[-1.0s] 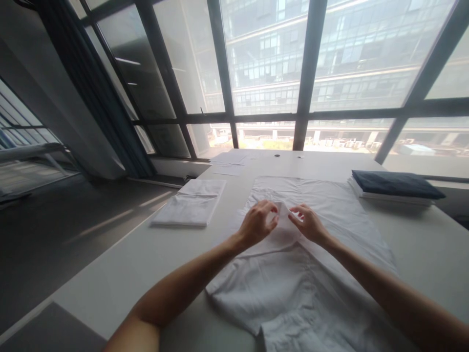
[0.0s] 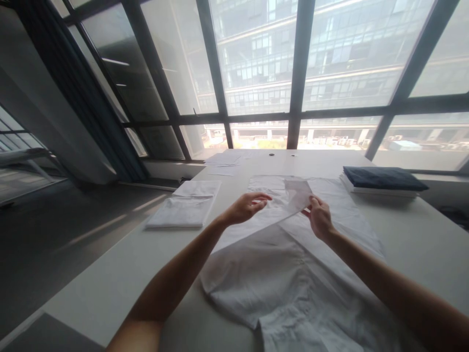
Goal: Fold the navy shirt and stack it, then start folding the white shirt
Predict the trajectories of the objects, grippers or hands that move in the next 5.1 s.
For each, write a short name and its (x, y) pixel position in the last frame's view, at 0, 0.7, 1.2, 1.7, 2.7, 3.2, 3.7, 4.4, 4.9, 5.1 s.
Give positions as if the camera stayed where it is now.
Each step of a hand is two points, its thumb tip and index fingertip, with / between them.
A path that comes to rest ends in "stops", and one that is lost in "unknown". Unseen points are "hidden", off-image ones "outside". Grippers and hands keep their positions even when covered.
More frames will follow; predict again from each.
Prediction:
left hand: (270, 204)/(274, 202) (256, 209)/(259, 205) (250, 242)/(259, 223) (238, 222)/(244, 215) (246, 264)/(259, 248) (242, 275)/(255, 257) (245, 253)/(248, 233) stops
right hand: (308, 195)/(303, 195) (329, 184)/(326, 182) (324, 192)/(323, 189) (326, 181)/(324, 176) (331, 198)/(331, 194) unknown

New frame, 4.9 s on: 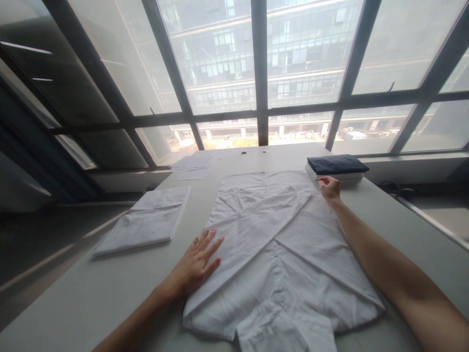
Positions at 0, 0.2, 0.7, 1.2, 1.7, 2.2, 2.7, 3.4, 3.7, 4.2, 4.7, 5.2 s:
white long-sleeved shirt: (274, 241) (275, 241) (275, 241) (274, 240) (274, 240) (266, 230) stops
left hand: (218, 258)/(223, 239) (218, 258)/(223, 238) (219, 258)/(222, 238) (201, 235)/(200, 221) (217, 253)/(215, 233) (224, 232)/(220, 217) (242, 225)/(242, 211) (243, 225)/(243, 211) (243, 225)/(243, 211) (243, 224)/(243, 211) (210, 206)/(213, 203) (217, 224)/(227, 219)
right hand: (315, 181)/(313, 180) (293, 189)/(288, 185) (292, 198)/(292, 187) (291, 198)/(291, 189) (291, 198)/(291, 189) (270, 185)/(267, 184) (284, 179)/(272, 182) (262, 193)/(253, 195) (313, 174)/(302, 172) (303, 172)/(288, 174) (288, 186)/(279, 189) (287, 187)/(280, 189)

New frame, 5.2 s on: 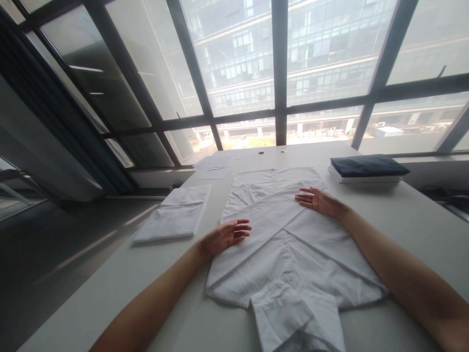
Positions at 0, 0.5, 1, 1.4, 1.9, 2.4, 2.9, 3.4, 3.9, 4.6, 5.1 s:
white long-sleeved shirt: (284, 229) (285, 230) (285, 228) (286, 229) (285, 227) (283, 227) (283, 228) (283, 223) (283, 215) stops
left hand: (237, 222)/(246, 218) (212, 244)/(226, 242) (234, 259)/(238, 236) (216, 293)/(235, 243) (221, 235)/(229, 223) (234, 241)/(236, 225) (240, 245)/(247, 233) (249, 236)/(251, 220) (251, 225)/(254, 212) (266, 246)/(272, 225) (266, 246)/(271, 223)
right hand: (308, 188)/(300, 190) (308, 189)/(301, 190) (308, 190)/(301, 191) (307, 190)/(301, 190) (307, 191)/(301, 190) (307, 190)/(301, 189) (300, 212)/(294, 198) (304, 234)/(298, 219) (304, 224)/(299, 211) (304, 224)/(301, 206) (304, 226)/(299, 211)

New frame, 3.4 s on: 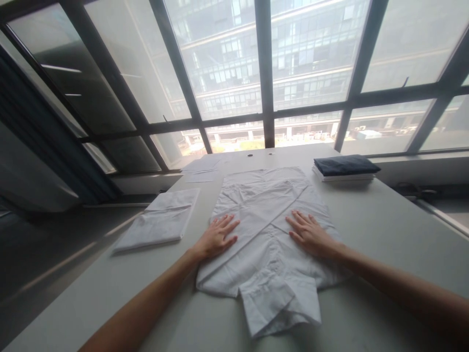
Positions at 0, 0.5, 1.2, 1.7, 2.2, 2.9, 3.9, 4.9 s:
white long-sleeved shirt: (270, 222) (271, 214) (271, 215) (270, 214) (271, 215) (272, 214) (271, 214) (271, 210)
left hand: (237, 236)/(240, 221) (240, 226)/(242, 213) (253, 245)/(259, 224) (253, 245)/(258, 222) (249, 232)/(254, 217) (227, 243)/(224, 251) (243, 270)/(257, 252) (252, 248)/(248, 250)
right hand: (290, 231)/(285, 218) (290, 221)/(286, 210) (290, 221)/(287, 204) (290, 223)/(286, 210) (290, 222)/(288, 211) (291, 221)/(289, 211) (292, 221)/(287, 218) (299, 249)/(301, 252)

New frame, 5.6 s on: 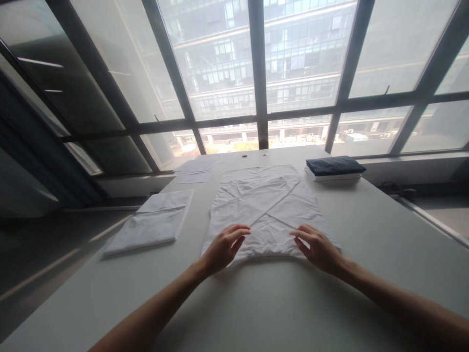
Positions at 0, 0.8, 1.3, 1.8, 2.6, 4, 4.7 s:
left hand: (246, 239)/(254, 235) (259, 269)/(264, 242) stops
right hand: (296, 241)/(288, 239) (293, 258)/(276, 240) (288, 268)/(273, 248) stops

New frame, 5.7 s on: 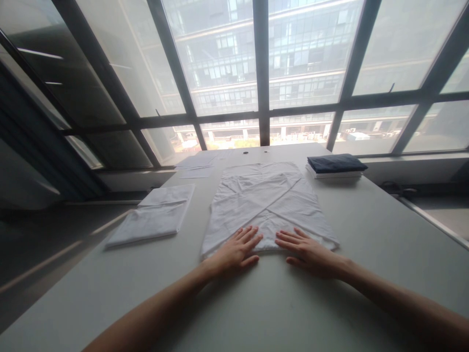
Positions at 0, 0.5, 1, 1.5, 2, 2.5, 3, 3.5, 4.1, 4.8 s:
white long-sleeved shirt: (267, 205) (267, 206) (267, 206) (266, 207) (266, 206) (265, 206) (265, 206) (269, 213) (292, 222) (286, 224)
left hand: (258, 260)/(264, 237) (258, 260)/(262, 236) (258, 260)/(263, 236) (259, 261)/(263, 235) (259, 260)/(263, 236) (256, 250)/(261, 232) (221, 214)/(224, 212) (231, 226)/(229, 234) (223, 203)/(225, 202) (216, 224)/(218, 216)
right hand: (287, 263)/(273, 243) (288, 254)/(276, 245) (288, 254)/(276, 244) (269, 265)/(260, 236) (289, 264)/(279, 234) (301, 243)/(291, 228) (287, 264)/(274, 253) (298, 246)/(303, 257) (344, 231)/(339, 226) (341, 240)/(331, 225)

